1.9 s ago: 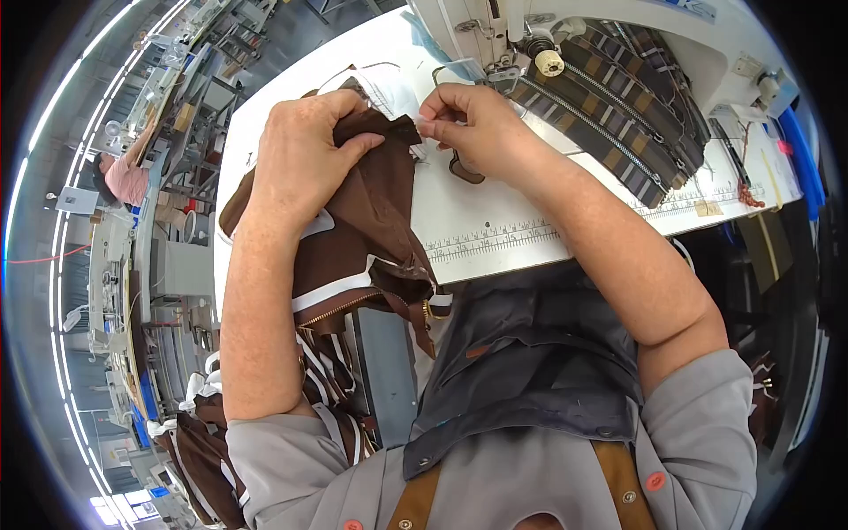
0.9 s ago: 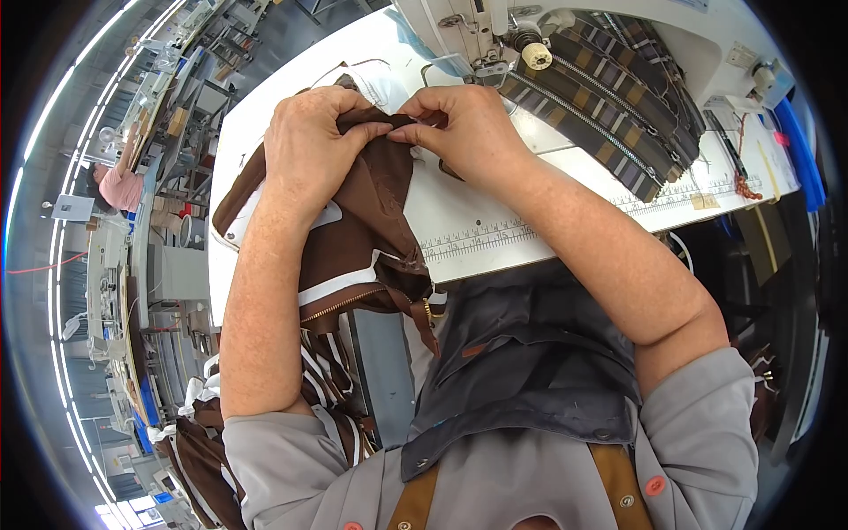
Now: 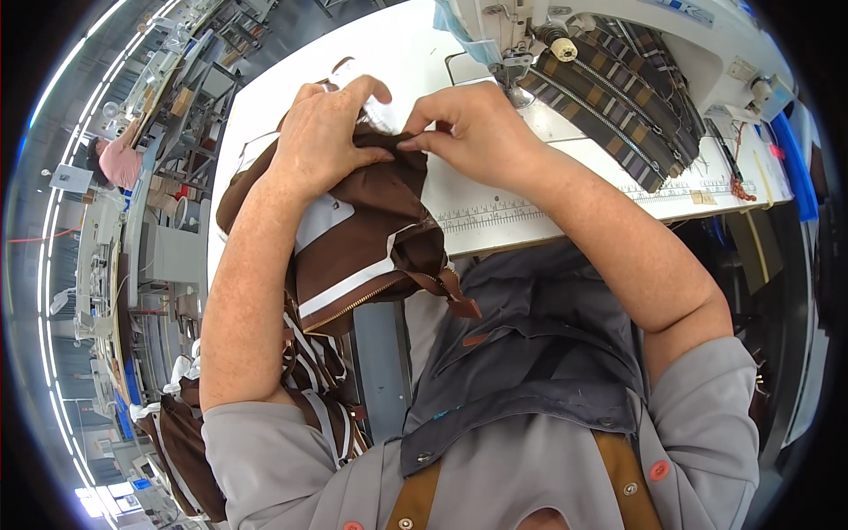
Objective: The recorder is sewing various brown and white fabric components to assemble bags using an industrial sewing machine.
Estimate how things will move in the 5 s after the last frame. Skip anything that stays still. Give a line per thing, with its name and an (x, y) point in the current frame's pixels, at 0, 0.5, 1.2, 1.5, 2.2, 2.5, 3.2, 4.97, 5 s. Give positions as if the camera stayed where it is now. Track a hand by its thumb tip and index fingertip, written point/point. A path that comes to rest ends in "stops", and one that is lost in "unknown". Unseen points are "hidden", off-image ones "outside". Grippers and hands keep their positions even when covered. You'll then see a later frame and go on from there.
brown and white bag with attached zippered lining: (355, 212) (130, 227) (371, 125) (365, 123) (362, 119) (363, 118) (357, 116) (355, 95) (354, 94)
left hand: (378, 152)/(374, 106) (61, 185)/(72, 142) (483, 157)/(497, 131) (481, 152)/(491, 127) (480, 143)/(491, 123) (479, 144)/(492, 121) (485, 134)/(485, 122) (472, 114)/(484, 94) (472, 113)/(485, 93)
right hand: (408, 144)/(416, 134) (116, 171)/(118, 167) (536, 126)/(530, 124) (541, 122)/(531, 118) (547, 115)/(535, 107) (542, 102)/(528, 100) (549, 105)/(538, 95) (539, 114)/(525, 94) (539, 113)/(525, 94)

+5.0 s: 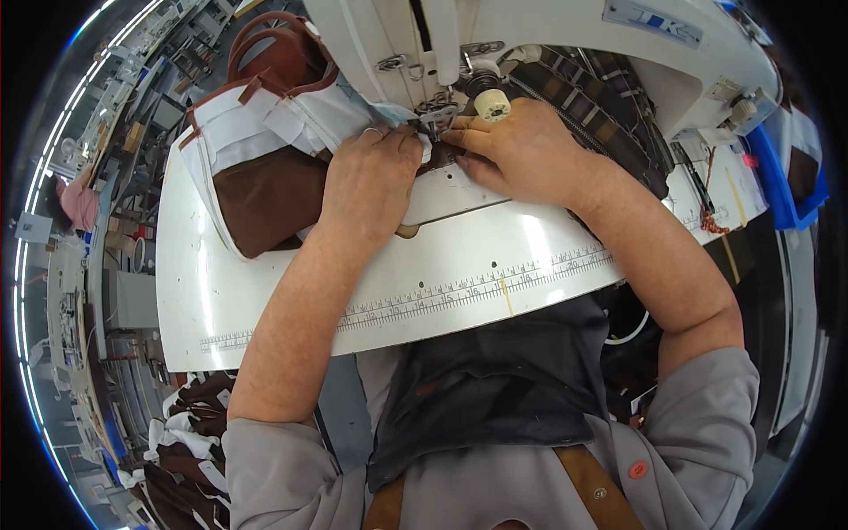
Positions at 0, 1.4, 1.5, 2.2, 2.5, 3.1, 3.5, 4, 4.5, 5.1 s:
brown and white bag with attached zippered lining: (276, 150) (240, 217) (230, 233) (148, 498) hidden outside outside stops
left hand: (398, 167)/(410, 143) (314, 263)/(343, 222) (291, 289)/(290, 238) (45, 368)/(38, 356) unknown
right hand: (473, 163)/(457, 138) (474, 145)/(463, 125) (473, 144)/(461, 123) (483, 121)/(465, 108) (486, 119)/(466, 106) (489, 117)/(470, 105) (502, 118)/(482, 103) (474, 190)/(470, 179) (715, 364)/(718, 356) (794, 216)/(793, 214)

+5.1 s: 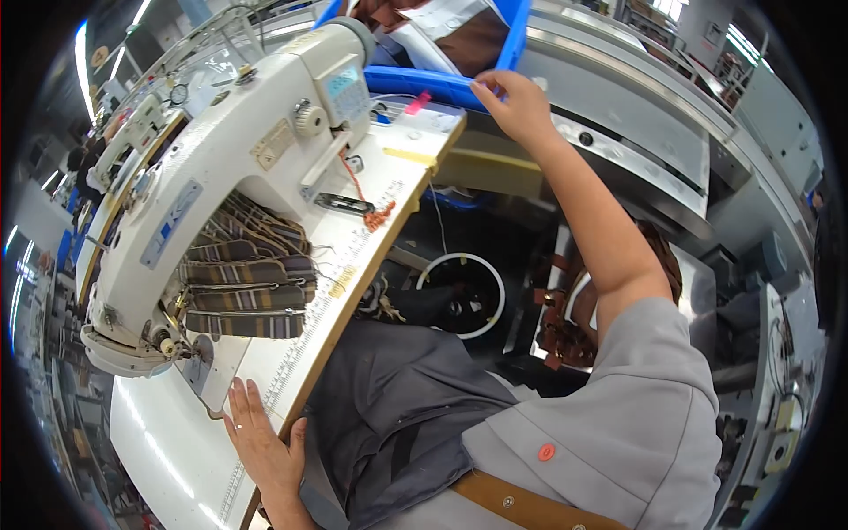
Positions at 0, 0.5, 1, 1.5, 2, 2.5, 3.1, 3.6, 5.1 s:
brown and white bag shell with handles: (448, 33) (449, 22) outside (199, 133) (177, 499) (188, 499) (193, 484) (195, 472) (196, 461)
brown zippered bag lining: (590, 298) hidden hidden hidden hidden hidden hidden hidden (625, 289)
left hand: (308, 418)/(247, 384) (309, 418)/(250, 385) (304, 412)/(248, 380) (292, 472)/(184, 420) outside outside outside (256, 498)/outside (239, 481)/(179, 473)
right hand: (473, 89)/(479, 85) (421, 54)/(450, 34) outside unknown

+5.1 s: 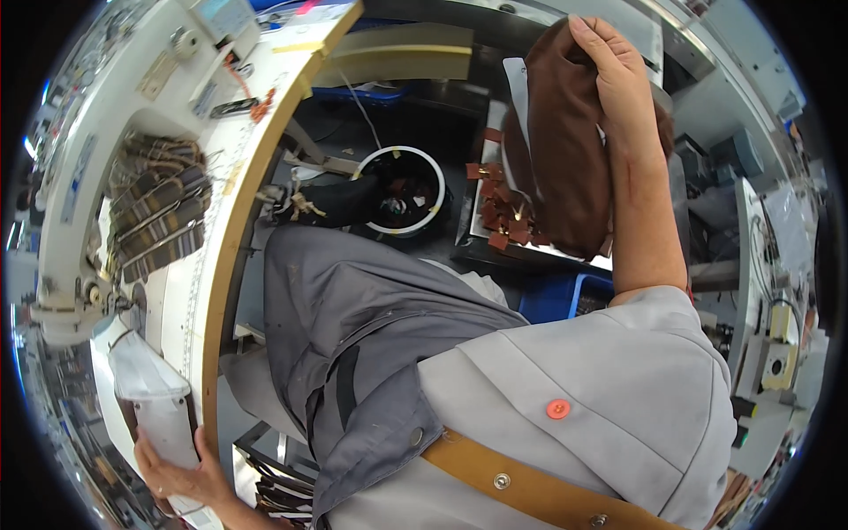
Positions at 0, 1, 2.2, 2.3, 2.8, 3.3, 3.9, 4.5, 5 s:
brown and white bag shell with handles: (156, 417) (158, 434) (158, 434) (158, 434) (158, 434) (158, 434) (158, 434) (159, 439) (153, 462)
brown zippered bag lining: (563, 146) (450, 202) (210, 385) (223, 413) (199, 447) (251, 475) (255, 492) (245, 482) (249, 456)
left hand: (192, 425)/(135, 430) (418, 203)/(426, 174) (172, 386)/(170, 352) (190, 404)/(187, 384) (210, 488)/(186, 481) (213, 506)/(220, 488) (251, 487)/(232, 482) (162, 452)/(155, 452) (242, 437)/(222, 443)
right hand: (575, 26)/(560, 35) (535, 144)/(564, 103) (266, 361)/(164, 324) (231, 371)/(192, 385) (151, 365)/(130, 353) (206, 420)/(185, 404) (247, 483)/(230, 474) (253, 468)/(236, 456) (224, 458)/(212, 447)

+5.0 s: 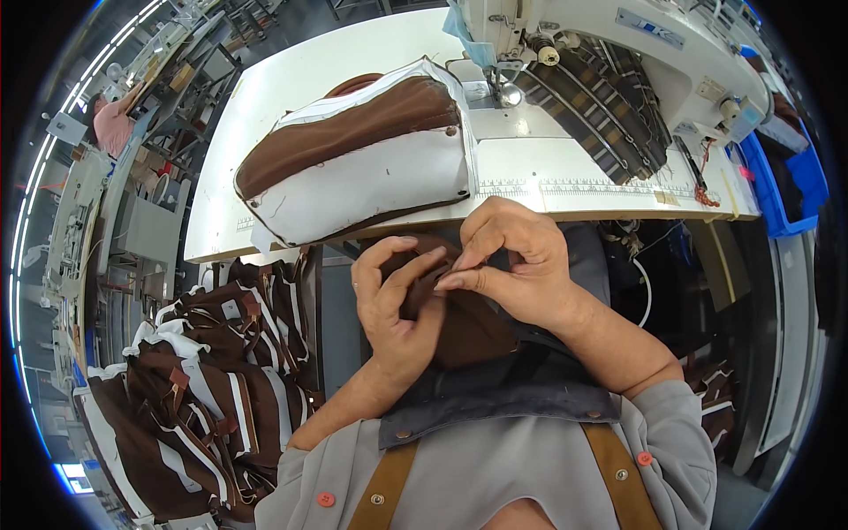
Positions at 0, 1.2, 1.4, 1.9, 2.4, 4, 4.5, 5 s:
brown and white bag shell with handles: (358, 159) (356, 146) (360, 145) (357, 145) (360, 153) (385, 85) (336, 50) (382, 47)
brown zippered bag lining: (457, 311) (428, 246) (435, 246) (443, 252) (423, 254) (355, 194) (316, 157) (358, 139)
left hand: (459, 288)/(429, 260) (451, 177)/(442, 170) (454, 178)/(446, 174) (458, 174)/(447, 165) (367, 273)/(357, 253) (422, 153)/(432, 116) (426, 112)/(426, 109) (473, 106)/(469, 109)
right hand: (445, 283)/(466, 267) (480, 167)/(471, 165) (488, 161)/(473, 162) (472, 175)/(472, 167) (477, 171)/(472, 164) (468, 158)/(468, 155) (474, 121)/(461, 115) (519, 118)/(510, 113)

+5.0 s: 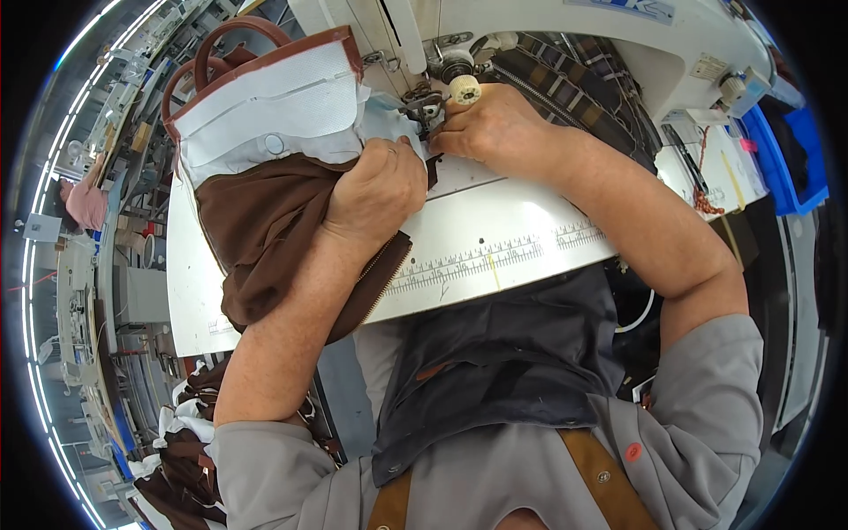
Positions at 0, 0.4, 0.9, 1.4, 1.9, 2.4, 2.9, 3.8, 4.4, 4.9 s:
brown and white bag shell with handles: (272, 117) (271, 104) (270, 109) (265, 103) (268, 101) (262, 98) (223, 124) (278, 101) (297, 159) (297, 159)
brown zippered bag lining: (278, 238) (276, 216) (276, 229) (274, 229) (275, 227) (275, 218) (257, 211) (265, 292) (277, 351) (354, 309)
left hand: (397, 153)/(394, 156) (399, 140)/(396, 143) (401, 170)/(406, 150) (405, 158)/(409, 142) (412, 156)/(409, 161) (404, 143)/(405, 131) (373, 144)/(373, 134) (332, 175)/(336, 151) (357, 351)/(323, 317) (345, 364)/(278, 346)
right hand: (457, 151)/(446, 147) (458, 135)/(450, 132) (457, 135)/(445, 132) (456, 132)/(447, 129) (460, 131)/(449, 128) (461, 123)/(450, 122) (430, 131)/(434, 129) (428, 118)/(426, 115) (481, 125)/(482, 119) (242, 271)/(215, 270)

